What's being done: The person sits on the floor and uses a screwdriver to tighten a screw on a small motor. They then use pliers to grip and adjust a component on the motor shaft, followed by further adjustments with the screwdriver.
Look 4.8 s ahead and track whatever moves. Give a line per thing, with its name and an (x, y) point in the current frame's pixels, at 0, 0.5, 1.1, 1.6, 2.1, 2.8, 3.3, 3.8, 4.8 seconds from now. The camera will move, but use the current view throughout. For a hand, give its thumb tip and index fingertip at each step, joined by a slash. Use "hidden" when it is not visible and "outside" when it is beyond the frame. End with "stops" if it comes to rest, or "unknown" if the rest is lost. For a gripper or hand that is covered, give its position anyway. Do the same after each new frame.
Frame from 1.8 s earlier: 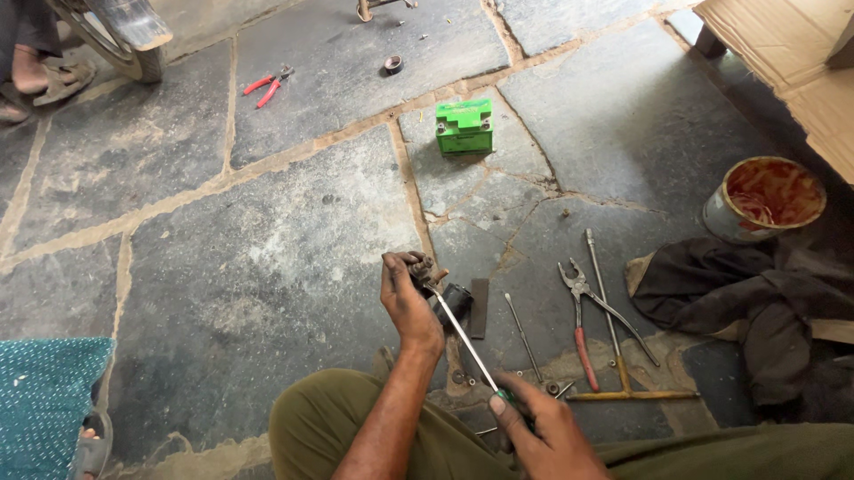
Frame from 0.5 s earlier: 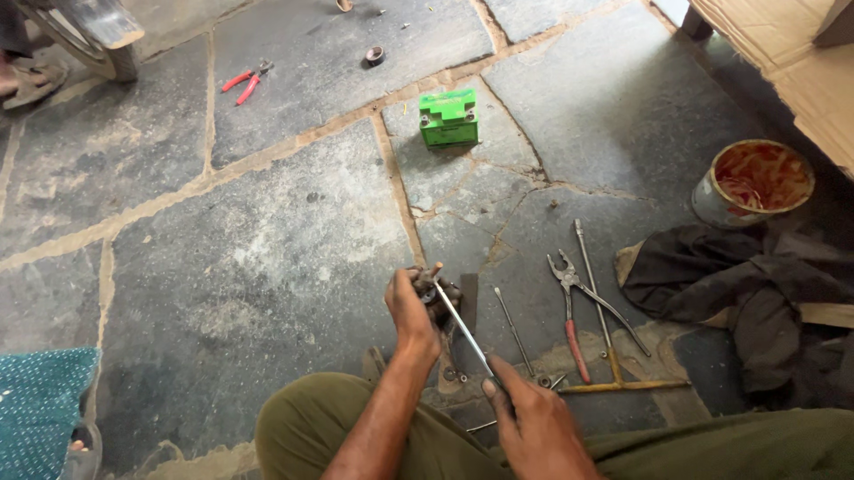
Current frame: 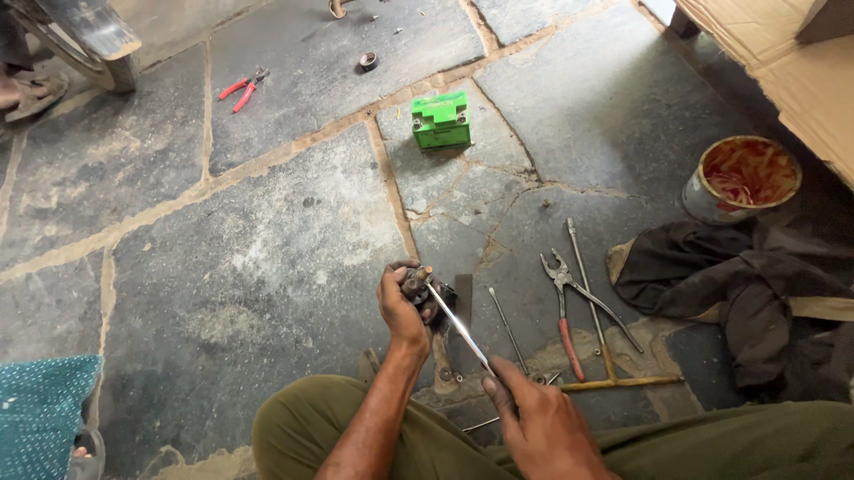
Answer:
green-handled screwdriver: (486, 365) (489, 371) (481, 356) (481, 357) (484, 364) (484, 368) (539, 307) (522, 323) (479, 361)
small dark motor part with copper stud: (416, 288) (409, 294) (403, 284) (408, 285) (414, 286) (420, 287) (424, 289) (423, 281) (403, 277)
left hand: (395, 270)/(415, 267) (390, 277)/(411, 276) (384, 265)/(411, 270) (391, 266)/(415, 268) (396, 267)/(417, 267) (401, 269)/(422, 274) (402, 254)/(437, 270) (404, 252)/(433, 267) (366, 249)/(414, 263)
right hand: (491, 387)/(493, 355) (504, 349)/(483, 369) (492, 392)/(490, 344) (492, 396)/(489, 346) (491, 384)/(489, 346) (484, 391)/(480, 347) (528, 331)/(532, 308) (514, 350)/(525, 323) (487, 388)/(487, 351)

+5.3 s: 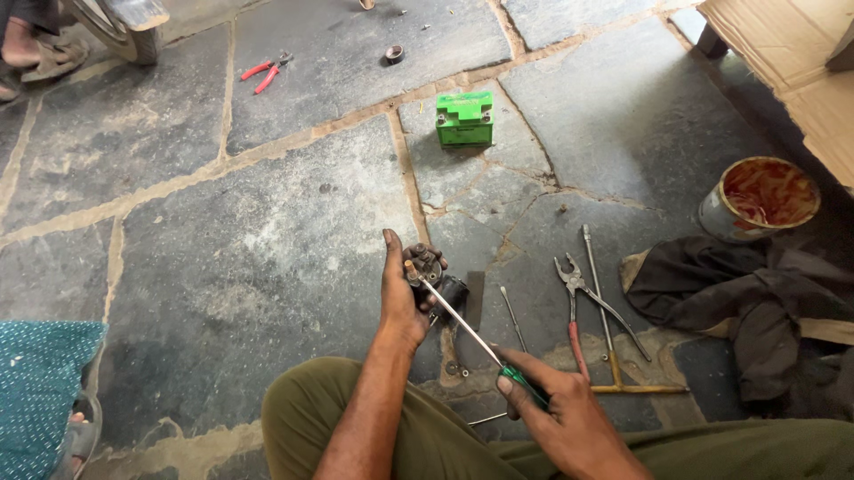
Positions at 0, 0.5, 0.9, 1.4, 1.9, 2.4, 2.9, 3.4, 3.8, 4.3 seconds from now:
green-handled screwdriver: (492, 355) (501, 363) (496, 364) (528, 300) (490, 355) (493, 357) (499, 357) (500, 369) (546, 301) (522, 312)
small dark motor part with copper stud: (422, 267) (427, 269) (432, 282) (430, 277) (421, 260) (427, 258) (436, 259) (433, 264) (422, 269) (429, 256)
left hand: (386, 233)/(430, 254) (397, 232)/(438, 252) (392, 240)/(442, 268) (388, 244)/(440, 266) (398, 242)/(422, 246) (411, 241)/(429, 240) (425, 242)/(438, 244) (417, 246)/(435, 247) (395, 251)/(422, 254) (464, 260)/(426, 243)
right hand: (499, 379)/(500, 349) (513, 370)/(502, 359) (500, 381)/(497, 352) (529, 343)/(534, 300) (492, 380)/(493, 348) (494, 377)/(494, 348) (505, 368)/(504, 352) (512, 361)/(491, 381) (565, 309)/(515, 303) (527, 348)/(534, 319)

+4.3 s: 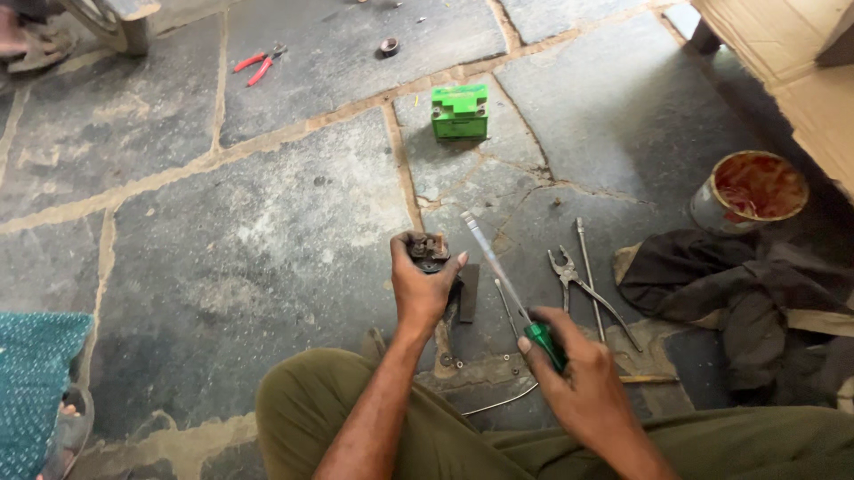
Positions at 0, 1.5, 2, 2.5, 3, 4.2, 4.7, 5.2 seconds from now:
green-handled screwdriver: (520, 307) (513, 332) (514, 325) (507, 338) (501, 344) (502, 342) (510, 343) (516, 327)
small dark motor part with copper stud: (427, 251) (448, 273) (432, 251) (434, 260) (427, 257) (430, 259) (434, 260) (444, 268)
left hand: (462, 255)/(424, 238) (474, 274)/(448, 254) (465, 255)/(424, 246) (469, 252)/(426, 253) (459, 253)/(424, 237) (468, 260)/(434, 253) (465, 266)/(435, 255) (466, 282)/(441, 263)
right hand: (526, 343)/(533, 314) (525, 325)/(515, 343) (518, 349)/(527, 323) (512, 366)/(515, 332) (519, 350)/(497, 332) (511, 352)/(498, 335) (518, 350)/(509, 339) (523, 361)/(512, 310)

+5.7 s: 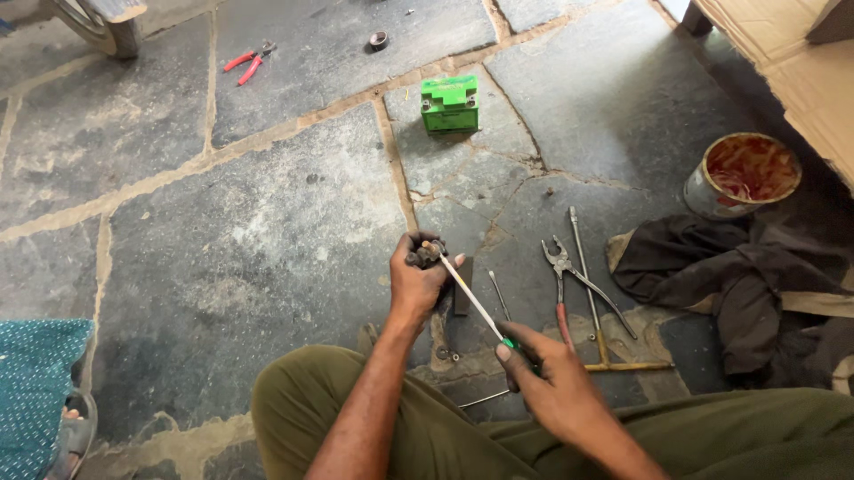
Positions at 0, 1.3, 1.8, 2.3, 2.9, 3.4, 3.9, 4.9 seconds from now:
green-handled screwdriver: (499, 333) (478, 349) (542, 300) (493, 327) (485, 342) (482, 352) (499, 342) (482, 343)
small dark motor part with copper stud: (426, 252) (417, 249) (440, 246) (425, 248) (422, 251) (423, 260) (416, 269) (414, 256)
left hand: (463, 260)/(440, 244) (450, 245)/(421, 239) (427, 229)/(439, 231) (407, 225)/(418, 230) (405, 227)/(414, 235) (399, 228)/(419, 242) (384, 237)/(407, 247) (383, 236)/(424, 240)
right hand: (501, 351)/(502, 325) (504, 335)/(471, 354) (542, 313)/(521, 310) (495, 355)/(504, 329) (488, 365)/(494, 337) (491, 365)/(475, 360) (520, 328)/(486, 347) (487, 366)/(489, 330)

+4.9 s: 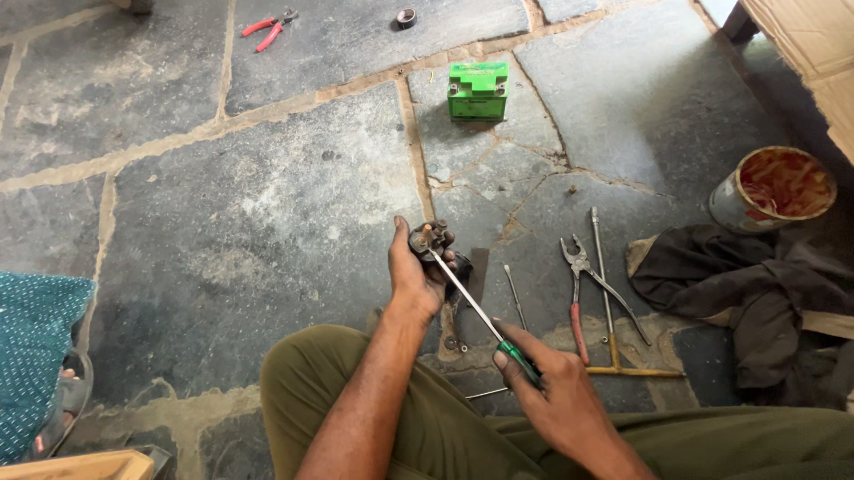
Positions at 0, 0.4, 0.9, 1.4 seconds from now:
small dark motor part with copper stud: (427, 241) (431, 244) (439, 247) (438, 255)
left hand: (396, 219)/(438, 226) (401, 219)/(446, 229) (416, 219)/(448, 234) (414, 232)/(445, 239)

